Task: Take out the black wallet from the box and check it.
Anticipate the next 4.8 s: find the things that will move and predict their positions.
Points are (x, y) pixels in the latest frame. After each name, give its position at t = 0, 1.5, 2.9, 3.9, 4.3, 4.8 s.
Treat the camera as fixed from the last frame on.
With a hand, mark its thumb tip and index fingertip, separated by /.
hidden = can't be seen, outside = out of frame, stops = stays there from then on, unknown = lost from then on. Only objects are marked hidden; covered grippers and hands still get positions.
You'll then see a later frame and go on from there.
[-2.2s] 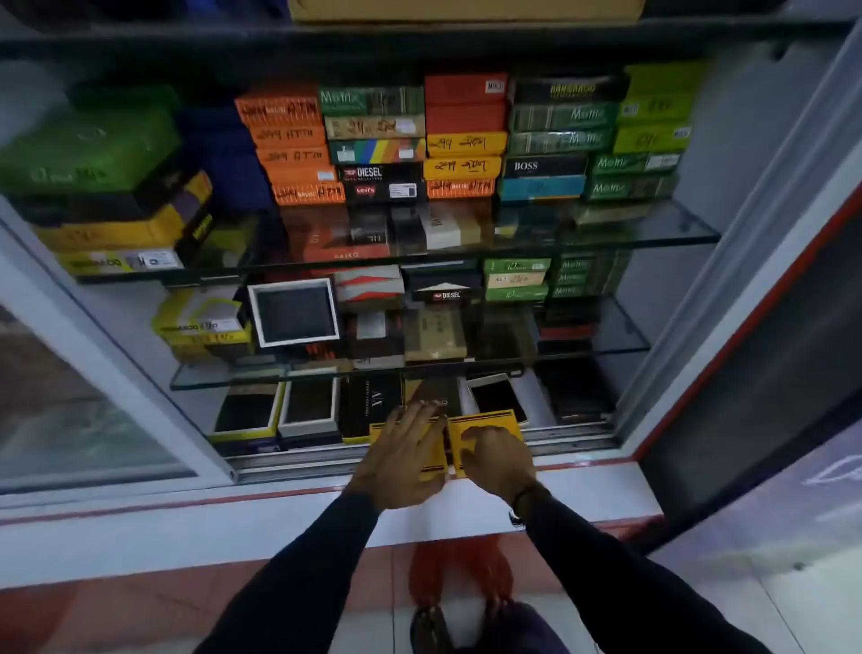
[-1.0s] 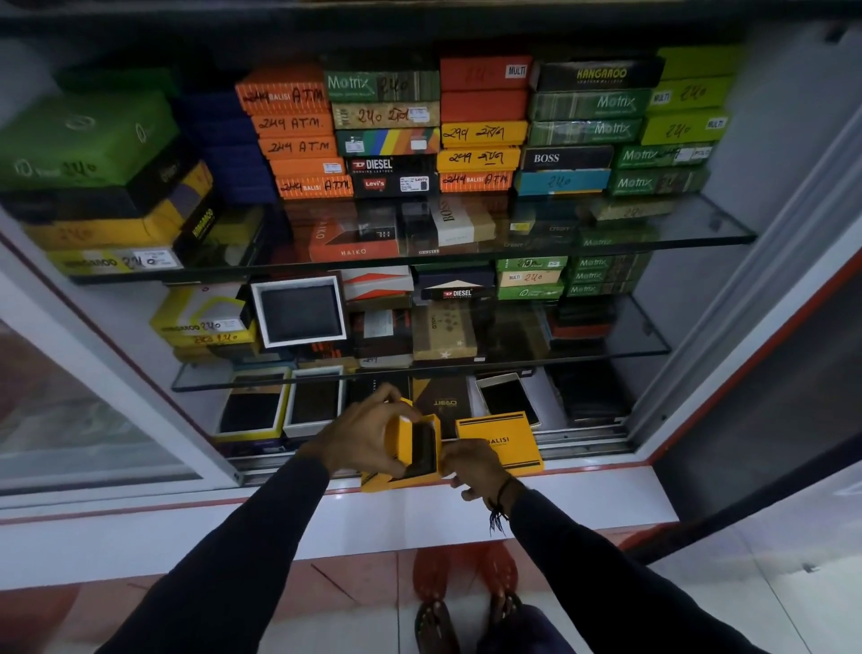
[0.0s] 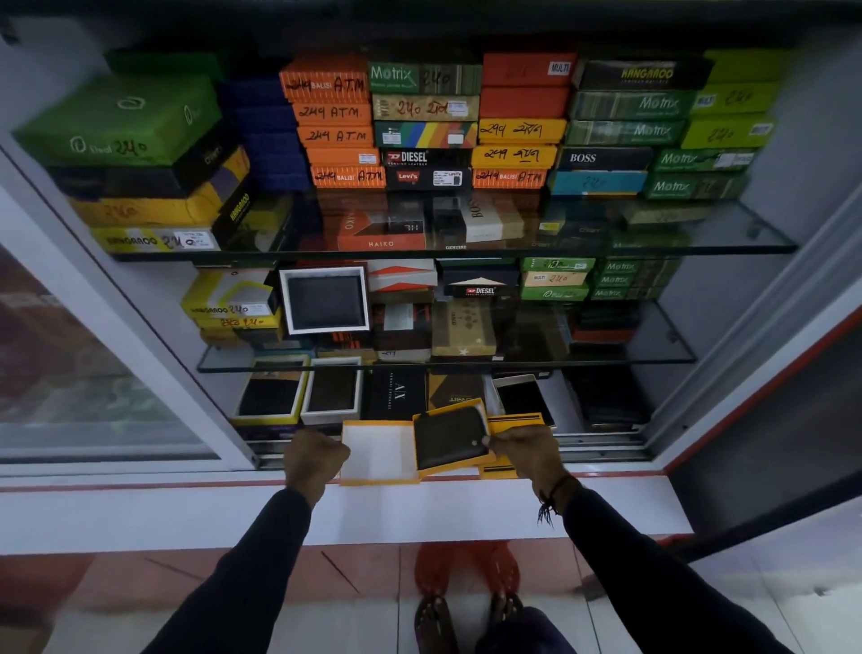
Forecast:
black zip wallet: (450, 437) (417, 453) (458, 430) (443, 402) (430, 410) (433, 424)
left hand: (345, 457)/(343, 461) (401, 497)/(398, 433) (420, 435)/(433, 419) (416, 421)/(430, 416) (389, 432)/(411, 424) (386, 433)/(402, 433)
right hand: (485, 441)/(491, 448) (426, 478)/(434, 436) (466, 423)/(453, 426) (418, 431)/(412, 430) (407, 430)/(400, 438) (482, 412)/(477, 415)

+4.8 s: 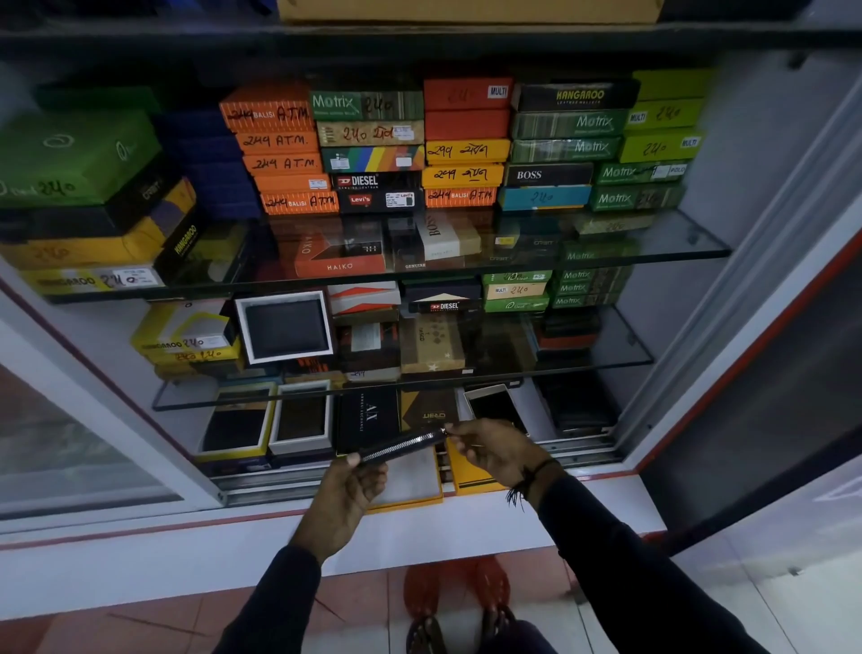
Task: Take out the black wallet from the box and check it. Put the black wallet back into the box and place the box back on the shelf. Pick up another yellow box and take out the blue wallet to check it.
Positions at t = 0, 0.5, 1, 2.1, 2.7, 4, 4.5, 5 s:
yellow wallet box: (405, 483) (405, 483) (405, 483) (399, 476) (417, 357) (414, 316) stops
black zip wallet: (401, 446) (442, 479) (417, 454) (400, 474) (419, 358) (415, 317) stops
yellow wallet box: (478, 465) (478, 465) (478, 465) (478, 465) (478, 465) (488, 455) (494, 451) (479, 458)
left hand: (356, 458)/(372, 457) (403, 482)/(413, 454) (386, 477)/(389, 443) (381, 477)/(375, 482) (394, 372)/(380, 361) (498, 486)/(488, 443) (533, 486)/(521, 411) (434, 457)/(439, 418)
right hand: (451, 429)/(447, 432) (440, 439)/(424, 451) (443, 463)/(438, 442) (418, 472)/(426, 455) (445, 356)/(461, 339) (550, 465)/(546, 479) (540, 475)/(535, 479) (513, 480)/(518, 480)

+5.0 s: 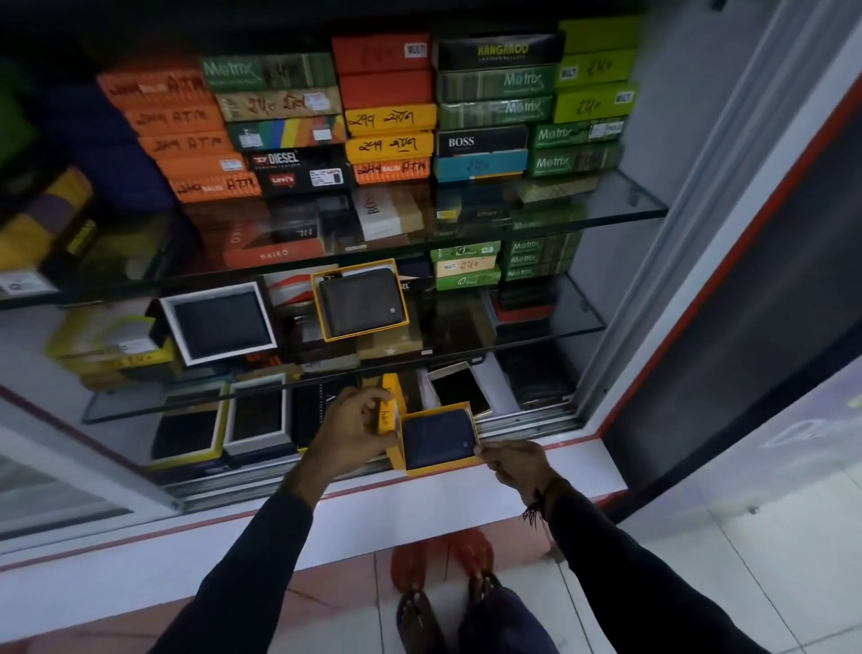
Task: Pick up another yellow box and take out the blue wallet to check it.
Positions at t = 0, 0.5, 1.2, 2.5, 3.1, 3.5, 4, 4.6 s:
yellow wallet box: (434, 440) (390, 438) (393, 450) (386, 467) stops
blue zip wallet: (438, 438) (401, 435) (394, 449) (395, 430) (370, 425) (384, 414) (381, 436) (391, 444)
left hand: (391, 443)/(393, 403) (346, 461)/(335, 460) (380, 508)/(365, 441) (356, 457)/(379, 448) (343, 449)/(341, 430) (370, 452)/(365, 433) (341, 461)/(355, 441) (360, 486)/(355, 427)
right hand: (473, 457)/(479, 456) (438, 439)/(448, 448) (408, 455)/(422, 456) (405, 440)/(392, 436) (411, 416)/(430, 402) (382, 458)/(391, 433) (443, 416)/(451, 403) (428, 406)/(411, 432)

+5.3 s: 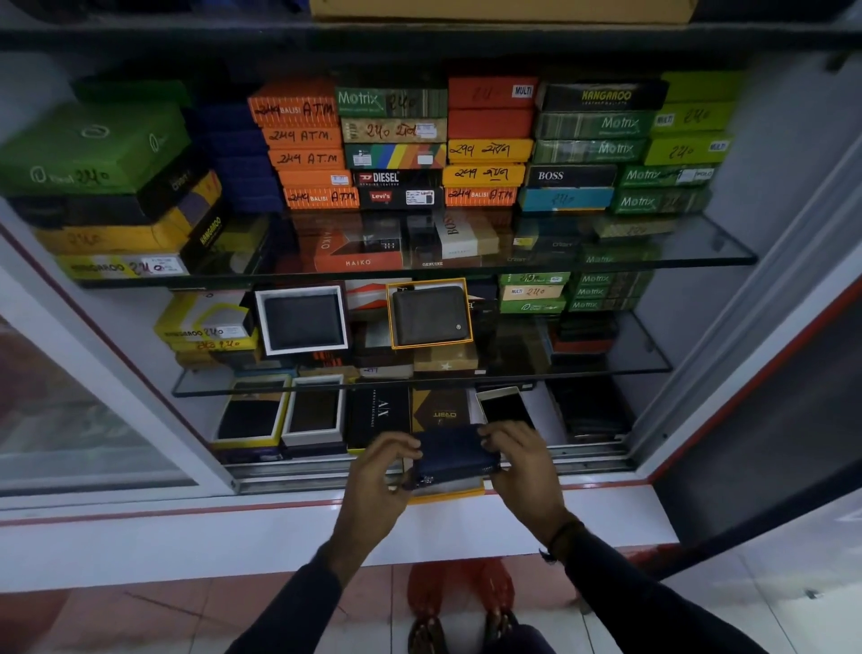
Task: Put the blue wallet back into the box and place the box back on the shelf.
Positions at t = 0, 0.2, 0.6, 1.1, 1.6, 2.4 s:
yellow wallet box: (447, 480) (447, 480) (441, 466) (446, 463) (511, 394) (540, 301)
blue zip wallet: (453, 454) (443, 456) (442, 466) (446, 466) (506, 394) (533, 307)
left hand: (413, 480)/(417, 457) (410, 467)/(412, 446) (414, 480)/(413, 477) (410, 466)/(409, 460) (461, 393)/(467, 392) (493, 305)/(492, 301)
right hand: (492, 471)/(484, 451) (478, 465)/(473, 444) (464, 461)/(474, 461) (465, 460)/(479, 470) (531, 387)/(549, 394) (558, 311)/(569, 315)

